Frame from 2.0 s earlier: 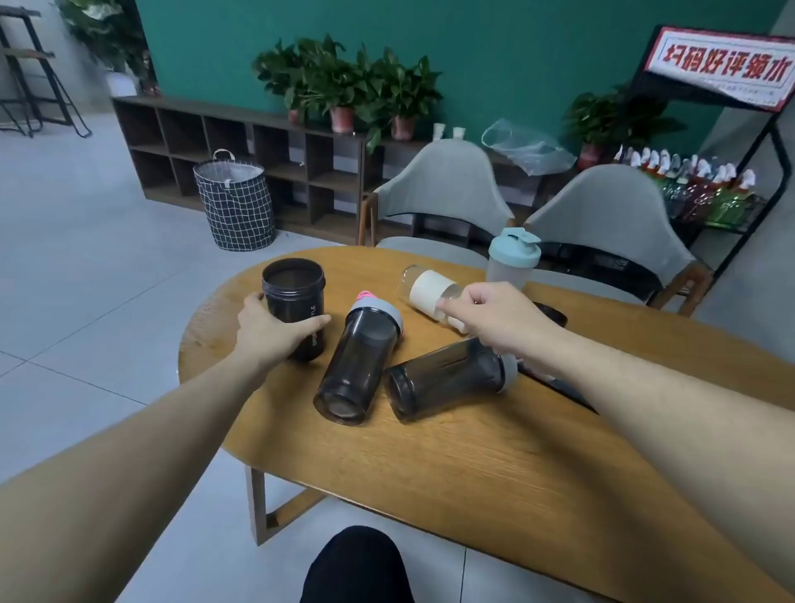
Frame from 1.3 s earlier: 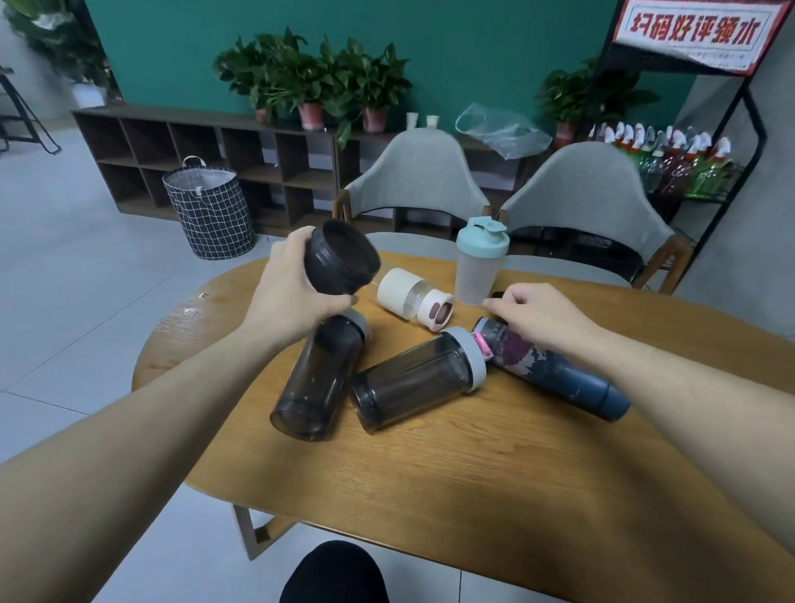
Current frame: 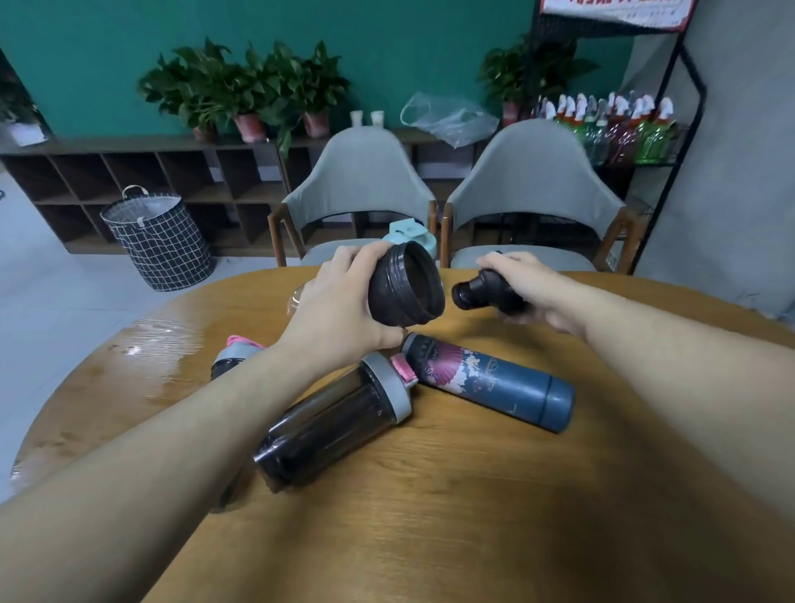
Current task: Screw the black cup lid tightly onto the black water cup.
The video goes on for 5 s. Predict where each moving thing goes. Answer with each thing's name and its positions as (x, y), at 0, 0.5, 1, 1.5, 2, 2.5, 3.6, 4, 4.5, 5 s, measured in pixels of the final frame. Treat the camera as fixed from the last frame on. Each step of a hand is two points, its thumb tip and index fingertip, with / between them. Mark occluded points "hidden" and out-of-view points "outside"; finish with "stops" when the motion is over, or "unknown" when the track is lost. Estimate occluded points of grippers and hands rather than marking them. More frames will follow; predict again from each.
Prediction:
black shaker cup: (395, 286) (448, 325) (501, 369) (514, 398) (514, 420) (506, 406) (497, 392) (503, 396) (505, 401) (504, 411)
black cup lid: (489, 291) (564, 320) (622, 333) (645, 408) (659, 468) (651, 452) (625, 437) (604, 413) (619, 437) (635, 464)
left hand: (402, 336)/(390, 243) (458, 388)/(442, 265) (527, 440)/(507, 300) (533, 467)/(563, 310) (538, 503)/(567, 348) (531, 466)/(584, 327) (495, 440)/(568, 337) (508, 449)/(569, 330) (507, 456)/(565, 341) (520, 468)/(564, 336)
right hand: (473, 260)/(482, 266) (564, 274)/(539, 304) (598, 331)/(573, 313) (559, 485)/(606, 300) (601, 504)/(590, 363) (580, 439)/(585, 383) (595, 355)/(547, 401) (650, 336)/(559, 344) (588, 358)/(555, 368) (583, 472)/(563, 353)

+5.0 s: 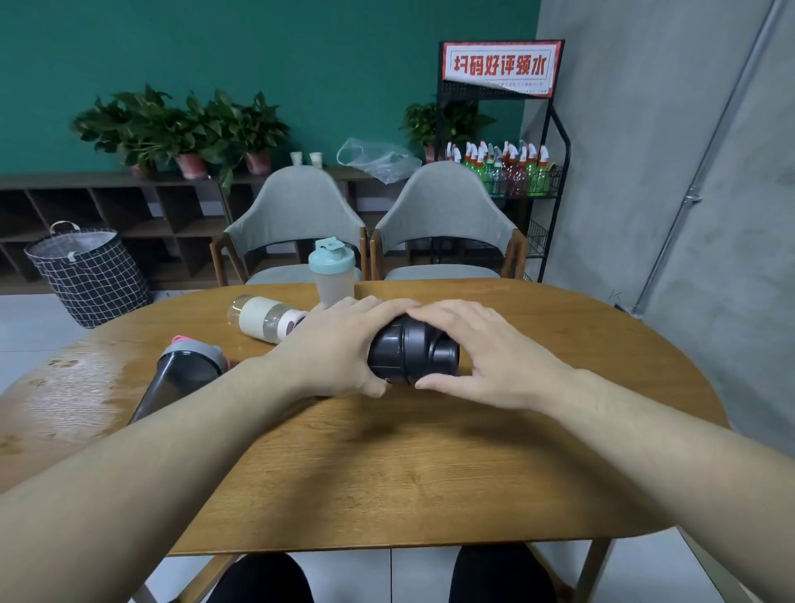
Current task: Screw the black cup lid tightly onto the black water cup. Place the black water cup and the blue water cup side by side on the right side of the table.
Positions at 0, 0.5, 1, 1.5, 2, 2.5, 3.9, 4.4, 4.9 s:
black shaker cup: (379, 349) (380, 345) (387, 349) (388, 351) (385, 347) (389, 357) (519, 325) (544, 340) (587, 310)
black cup lid: (431, 349) (431, 339) (443, 353) (445, 343) (442, 332) (457, 336) (554, 270) (566, 284) (604, 260)
dark blue patterned thermos: (413, 361) (413, 361) (413, 361) (413, 361) (413, 361) (413, 361) (413, 361) (401, 349) (509, 275)
left hand: (391, 385)/(416, 297) (390, 384)/(412, 299) (400, 383)/(427, 296) (410, 393)/(431, 305) (411, 382)/(430, 300) (425, 390)/(446, 309) (432, 358)/(451, 307) (419, 368)/(442, 331) (534, 270)/(507, 232)
right hand: (420, 373)/(409, 304) (409, 374)/(431, 273) (432, 304)/(427, 313) (427, 359)/(427, 309) (425, 361)/(439, 273) (435, 382)/(435, 299) (524, 294)/(565, 261) (536, 318)/(584, 272) (577, 293)/(626, 248)

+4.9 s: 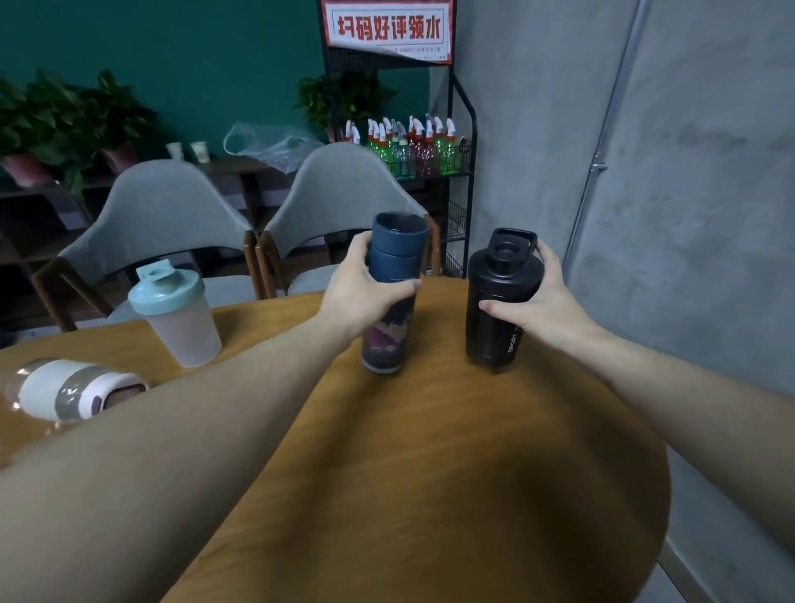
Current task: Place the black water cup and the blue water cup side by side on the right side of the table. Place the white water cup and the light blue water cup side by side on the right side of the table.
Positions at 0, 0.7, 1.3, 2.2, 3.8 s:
black shaker cup: (497, 321) (507, 283) (507, 287) (504, 270) (504, 270)
black cup lid: (507, 259) (512, 237) stops
dark blue patterned thermos: (391, 293) (459, 264) (462, 261) (458, 251) (458, 251)
clear bottle with white sleeve and lid: (72, 393) (72, 393) (72, 393) (72, 393) (137, 352)
shaker with light blue lid: (176, 315) (176, 315) (176, 315) (176, 315) (215, 304)
left hand: (421, 284)/(385, 234) (486, 249)/(444, 222) (497, 256)/(436, 224) (185, 398)/(189, 380) (132, 393)/(142, 337)
right hand: (480, 305)/(531, 238) (493, 270)/(534, 222) (493, 279)/(546, 232) (273, 369)/(309, 311) (175, 321)/(238, 283)

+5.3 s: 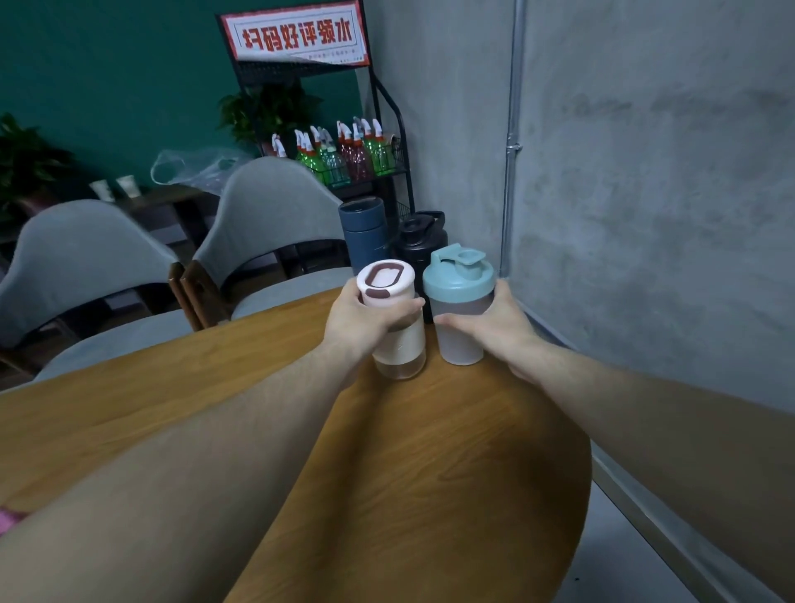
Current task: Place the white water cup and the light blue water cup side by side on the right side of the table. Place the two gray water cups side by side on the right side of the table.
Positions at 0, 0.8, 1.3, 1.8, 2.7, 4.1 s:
gray shaker with pink cap: outside outside outside outside outside (418, 388)
gray shaker with pink cap: outside outside outside outside outside (501, 340)
left hand: (425, 301)/(383, 277) (363, 337)/(330, 319) (1, 477)/outside outside outside (454, 367)/(373, 302)
right hand: (433, 318)/(475, 281) (418, 342)/(450, 314) (101, 466)/(158, 411) outside/(15, 511) outside (481, 352)/(521, 259)

